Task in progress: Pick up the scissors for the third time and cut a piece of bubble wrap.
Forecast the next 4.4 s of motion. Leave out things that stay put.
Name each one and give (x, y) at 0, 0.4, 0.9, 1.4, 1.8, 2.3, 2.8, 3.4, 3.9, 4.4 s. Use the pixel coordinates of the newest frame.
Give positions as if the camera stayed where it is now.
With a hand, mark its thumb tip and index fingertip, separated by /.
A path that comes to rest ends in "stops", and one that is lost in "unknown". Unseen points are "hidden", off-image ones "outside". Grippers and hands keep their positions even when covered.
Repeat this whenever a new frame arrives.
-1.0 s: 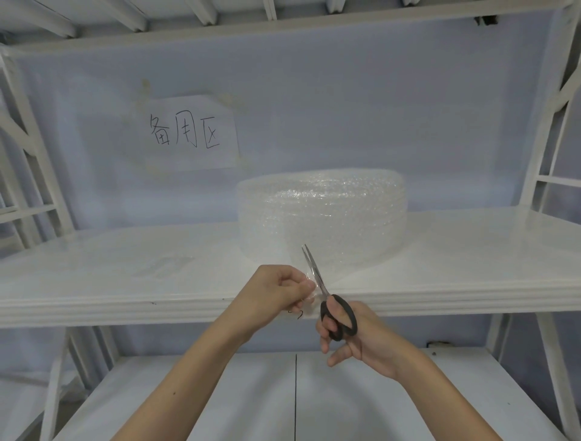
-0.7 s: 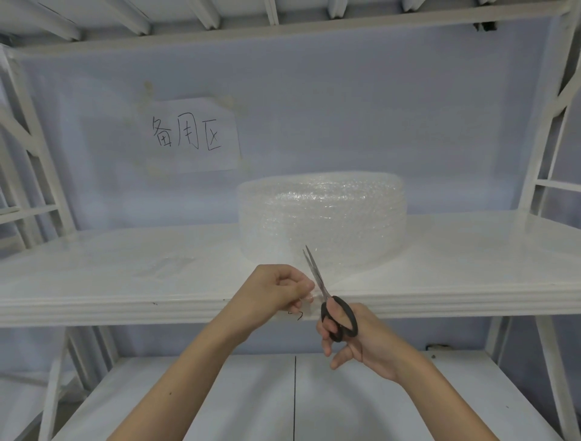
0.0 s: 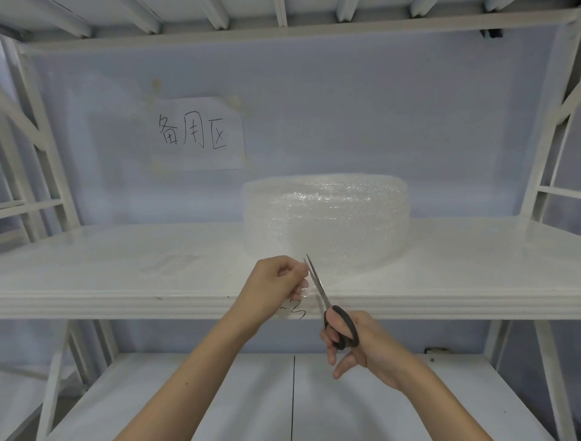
black-handled scissors: (329, 307) (322, 295) (323, 283) (321, 282) (324, 284) (326, 294) (320, 273) (316, 253) (307, 248) (307, 248)
small piece of bubble wrap: (301, 281) (300, 280) (302, 277) (298, 276) (299, 270) (304, 270) (303, 270) (301, 266) (295, 263) (292, 262)
left hand: (304, 265)/(308, 278) (306, 266)/(308, 279) (312, 270)/(312, 283) (295, 243)/(309, 274) (303, 245)/(306, 262) (300, 246)/(306, 265) (305, 248)/(309, 265) (311, 255)/(315, 273) (304, 255)/(307, 276) (299, 257)/(300, 277)
right hand: (320, 313)/(336, 341) (312, 300)/(324, 330) (311, 283)/(326, 317) (313, 285)/(327, 317) (314, 287)/(328, 317) (319, 301)/(328, 332) (313, 275)/(325, 308) (309, 255)/(318, 288) (303, 246)/(311, 285) (299, 247)/(319, 283)

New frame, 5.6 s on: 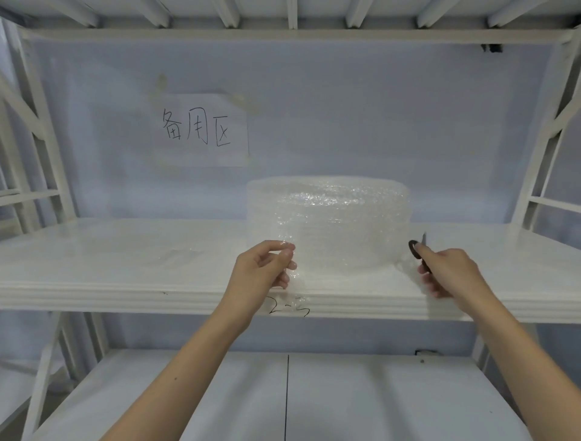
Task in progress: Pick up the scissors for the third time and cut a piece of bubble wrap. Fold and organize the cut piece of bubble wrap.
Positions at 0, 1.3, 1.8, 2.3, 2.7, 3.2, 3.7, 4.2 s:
black-handled scissors: (420, 250) (411, 268) (411, 268) (411, 268) (411, 268) (411, 268) (411, 268) hidden
small piece of bubble wrap: (287, 260) (247, 263) (237, 276) (238, 270) (228, 265) (215, 264) (191, 259) (188, 267)
left hand: (289, 251)/(295, 248) (229, 243)/(246, 242) (233, 256)/(237, 245) (233, 259)/(236, 242) (226, 254)/(228, 245) (210, 260)/(215, 263) (171, 250)/(182, 263) (153, 261)/(172, 264)
right hand: (416, 247)/(418, 275) (247, 257)/(249, 253) (243, 260)/(244, 262) (238, 244)/(238, 249) (235, 244)/(231, 243) (219, 240)/(220, 236) (207, 237)/(208, 236) (207, 247)/(207, 250)

